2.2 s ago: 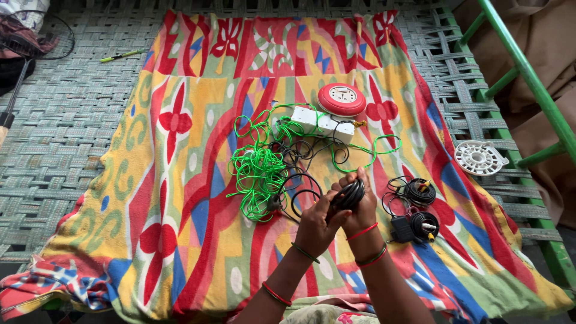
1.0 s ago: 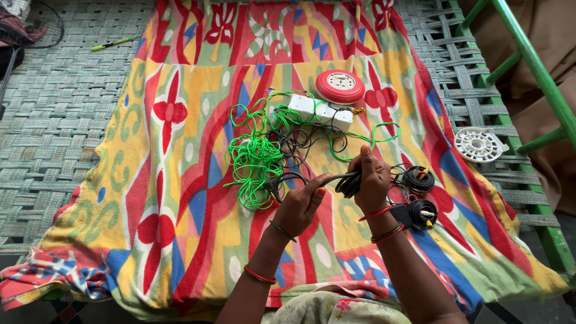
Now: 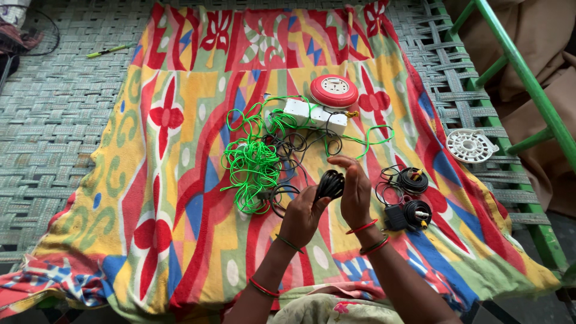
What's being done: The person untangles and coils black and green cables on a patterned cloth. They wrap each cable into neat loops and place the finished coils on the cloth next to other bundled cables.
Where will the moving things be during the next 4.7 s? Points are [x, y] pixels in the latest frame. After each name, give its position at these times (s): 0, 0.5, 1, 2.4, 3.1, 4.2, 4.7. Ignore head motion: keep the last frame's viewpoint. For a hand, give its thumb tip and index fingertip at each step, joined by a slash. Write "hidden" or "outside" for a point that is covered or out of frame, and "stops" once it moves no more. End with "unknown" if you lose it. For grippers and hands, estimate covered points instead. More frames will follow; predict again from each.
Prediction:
thick black power cable: [330, 185] [337, 191] [337, 193] [343, 182] [335, 191] [343, 191] [333, 185]
left hand: [328, 197]/[324, 189] [326, 203]/[324, 188] [341, 208]/[332, 193] [345, 199]/[332, 184] [332, 198]/[326, 190] [335, 207]/[330, 187] [333, 197]/[328, 188]
right hand: [353, 167]/[335, 163] [351, 166]/[341, 179] [352, 163]/[339, 177] [372, 155]/[350, 169] [339, 162]/[337, 178] [366, 158]/[349, 179] [359, 163]/[336, 168]

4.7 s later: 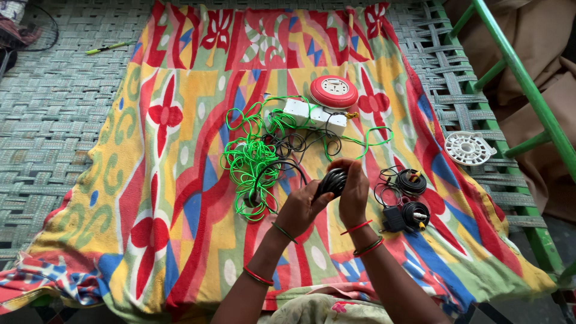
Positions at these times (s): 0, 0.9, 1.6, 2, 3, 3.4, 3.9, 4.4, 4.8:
thick black power cable: [331, 184] [344, 189] [358, 179] [345, 180] [359, 182] [347, 182] [347, 184] [356, 185] [344, 186]
left hand: [330, 196]/[326, 187] [335, 190]/[329, 183] [341, 199]/[338, 178] [345, 193]/[335, 174] [338, 205]/[338, 182] [345, 198]/[335, 180] [328, 191]/[324, 174] [348, 211]/[339, 181] [342, 202]/[334, 183]
right hand: [358, 163]/[335, 167] [345, 168]/[344, 172] [377, 156]/[365, 166] [369, 162]/[341, 168] [380, 155]/[366, 166] [370, 158]/[348, 169] [359, 161]/[351, 170] [382, 153]/[359, 172] [363, 162]/[344, 173]

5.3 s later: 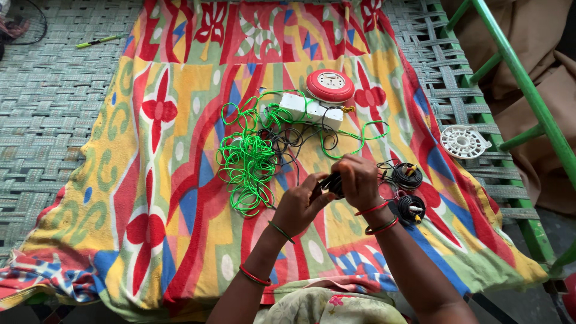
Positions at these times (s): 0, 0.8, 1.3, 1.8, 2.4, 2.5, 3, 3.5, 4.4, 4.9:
thick black power cable: [334, 184] [333, 186] [319, 188] [327, 184] [325, 186] [319, 183] [313, 192] [316, 188] [317, 188] [324, 181]
left hand: [332, 195]/[324, 177] [324, 185]/[322, 187] [311, 172]/[317, 187] [345, 192]/[323, 192] [337, 184]/[319, 188] [322, 180]/[321, 182] [321, 188]/[321, 189] [309, 180]/[320, 189] [310, 182]/[320, 184] [330, 190]/[328, 194]
right hand: [340, 164]/[337, 170] [355, 160]/[334, 172] [320, 170]/[319, 170] [347, 154]/[332, 166] [347, 161]/[332, 170] [336, 157]/[320, 167] [309, 202]/[307, 173] [308, 196]/[309, 167] [307, 207]/[315, 166] [332, 178]/[323, 164]

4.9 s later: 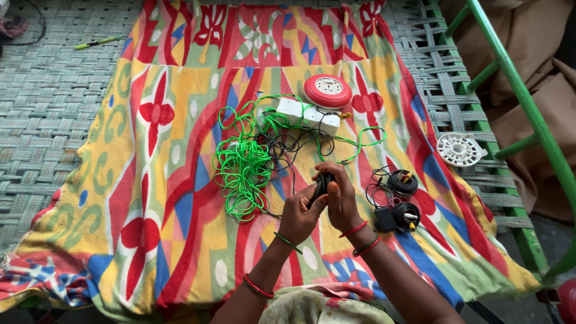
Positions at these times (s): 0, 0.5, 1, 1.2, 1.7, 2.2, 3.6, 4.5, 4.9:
thick black power cable: [322, 187] [323, 193] [312, 185] [314, 189] [319, 195] [325, 191] [401, 204] [393, 198] [386, 198]
black power adapter with thin cord: [384, 219] [384, 219] [384, 219] [384, 219] [384, 219] [384, 219] [382, 221] [317, 200] [312, 200]
left hand: [328, 196]/[326, 200] [331, 207]/[323, 193] [310, 196]/[313, 188] [303, 191]/[313, 185] [318, 193]/[319, 186] [312, 193]/[317, 195] [364, 216]/[368, 212] [305, 188]/[301, 178] [298, 189]/[297, 178]
right hand: [331, 185]/[322, 170] [331, 175]/[318, 181] [336, 168]/[314, 167] [332, 171]/[310, 177] [336, 175]/[326, 184] [332, 192]/[324, 191] [408, 196]/[399, 197] [394, 191]/[395, 185] [379, 197]/[382, 188]

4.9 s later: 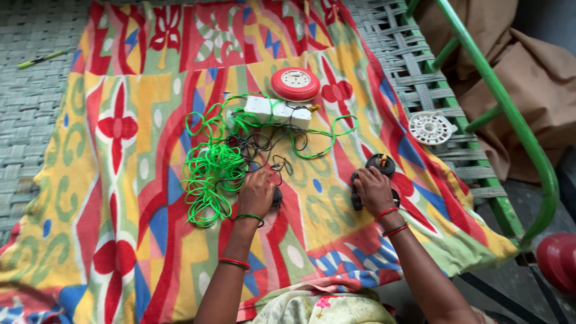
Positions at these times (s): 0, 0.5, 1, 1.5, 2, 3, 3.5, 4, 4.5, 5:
thick black power cable: [359, 183] [344, 182] stops
black power adapter with thin cord: [275, 197] [249, 216] stops
tangled green cable: [214, 167] [214, 167] [214, 171] [212, 171] [220, 179] [219, 192] [216, 195] [221, 179] [226, 179] [246, 180]
left hand: [273, 184]/[270, 173] [241, 183]/[242, 174] [216, 191]/[205, 179] [226, 184]/[218, 175] [241, 187]/[242, 179] [227, 191]/[216, 201] [206, 187]/[207, 187] [243, 200]/[241, 198] [233, 186]/[214, 166] [213, 178]/[218, 175]
right hand: [356, 181]/[358, 172] [311, 170]/[313, 160] [267, 189]/[263, 173] [277, 195]/[275, 183] [274, 196]/[270, 187] [275, 197]/[270, 186] [273, 197]/[268, 187] [273, 196]/[269, 186] [281, 179]/[278, 169] [287, 157]/[282, 154]

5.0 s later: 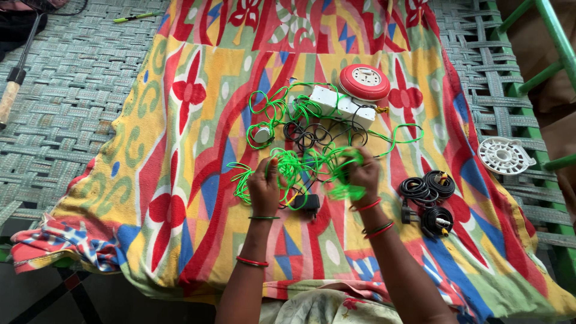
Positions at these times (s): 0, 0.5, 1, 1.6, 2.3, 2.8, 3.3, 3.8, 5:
tangled green cable: [304, 169] [295, 156] [302, 159] [317, 159] [314, 163] [305, 173] [306, 173] [311, 166] [313, 175]
left hand: [276, 160]/[279, 158] [231, 159]/[240, 164] [254, 161]/[253, 157] [276, 163]/[270, 153] [337, 185]/[334, 182] [290, 163]/[294, 161] [295, 167]/[300, 164] [294, 160]/[302, 162] [319, 173]/[316, 146]
right hand: [350, 154]/[345, 150] [370, 145]/[368, 137] [378, 136]/[338, 134] [400, 130]/[342, 125] [375, 136]/[331, 128] [340, 171]/[343, 150] [332, 174]/[324, 165] [359, 160]/[356, 157] [412, 156]/[402, 153]

